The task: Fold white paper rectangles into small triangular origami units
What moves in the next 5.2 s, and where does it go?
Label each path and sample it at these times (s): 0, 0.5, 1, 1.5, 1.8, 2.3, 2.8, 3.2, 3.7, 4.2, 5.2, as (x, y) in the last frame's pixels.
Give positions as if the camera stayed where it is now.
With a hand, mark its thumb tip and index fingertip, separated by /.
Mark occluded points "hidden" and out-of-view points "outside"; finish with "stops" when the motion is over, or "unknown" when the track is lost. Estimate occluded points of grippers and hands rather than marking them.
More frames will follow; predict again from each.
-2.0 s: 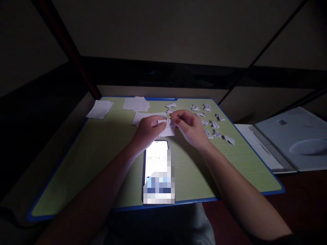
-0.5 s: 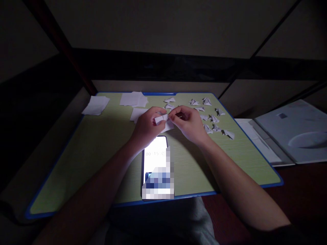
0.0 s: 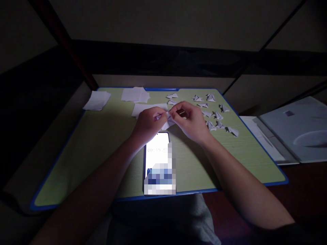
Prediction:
partly folded white paper: (168, 121) (168, 122) (169, 122) (169, 119) (169, 119) (171, 117) (173, 117) (170, 115) (169, 115) (168, 116) (169, 119)
left hand: (165, 115)/(166, 120) (165, 115)/(165, 121) (168, 115)/(169, 121) (165, 111)/(167, 118) (166, 113)/(167, 113) (166, 112)/(167, 114) (165, 114)/(165, 114) (164, 113)/(163, 114) (166, 113)/(165, 113) (165, 112)/(164, 119) (167, 114)/(166, 115)

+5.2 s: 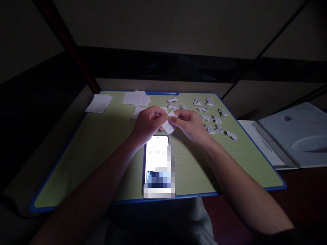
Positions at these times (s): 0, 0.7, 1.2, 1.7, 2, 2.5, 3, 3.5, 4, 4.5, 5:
left hand: (167, 118)/(166, 119) (166, 115)/(166, 118) (166, 116)/(165, 118) (168, 114)/(166, 119) (168, 116)/(166, 120) (165, 118)/(164, 122) (166, 117)/(165, 120) (166, 117)/(166, 120) (166, 119)/(165, 122) (167, 117)/(167, 112) (169, 116)/(170, 119)
right hand: (167, 119)/(170, 122) (169, 116)/(171, 119) (171, 117)/(171, 121) (170, 116)/(172, 120) (171, 116)/(173, 119) (166, 120)/(170, 122) (168, 117)/(172, 122) (168, 119)/(173, 122) (168, 120)/(173, 125) (170, 117)/(173, 113) (172, 116)/(173, 112)

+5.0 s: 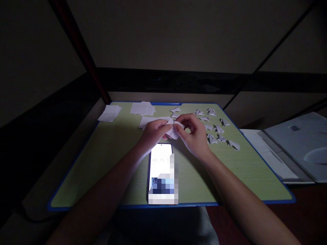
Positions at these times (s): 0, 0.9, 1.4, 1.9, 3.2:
left hand: (173, 126)/(174, 128) (170, 125)/(171, 128) (175, 127)/(173, 130) (174, 130)/(172, 134) (176, 133)/(172, 138)
right hand: (176, 125)/(177, 122) (171, 129)/(167, 128) (175, 128)/(171, 129) (173, 127)/(174, 129) (174, 126)/(174, 129)

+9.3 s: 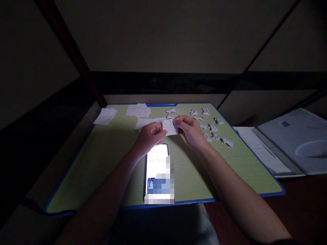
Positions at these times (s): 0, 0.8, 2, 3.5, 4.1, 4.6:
partly folded white paper: (170, 127) (169, 127) (167, 124) (164, 130) stops
right hand: (173, 121)/(174, 124) (173, 122)/(174, 125) (172, 121)/(173, 125) (166, 128)/(174, 134) (165, 129)/(170, 132) (165, 130)/(170, 132)

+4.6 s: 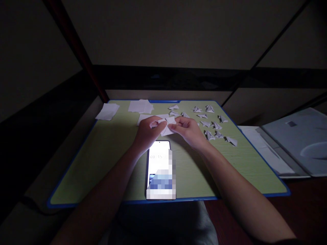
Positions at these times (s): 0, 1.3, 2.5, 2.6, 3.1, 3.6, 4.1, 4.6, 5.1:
right hand: (167, 126)/(173, 128) (167, 124)/(172, 129) (169, 123)/(174, 128) (169, 123)/(174, 128) (170, 122)/(173, 127) (170, 122)/(173, 127) (172, 121)/(174, 126) (172, 121)/(174, 125) (168, 123)/(172, 127)

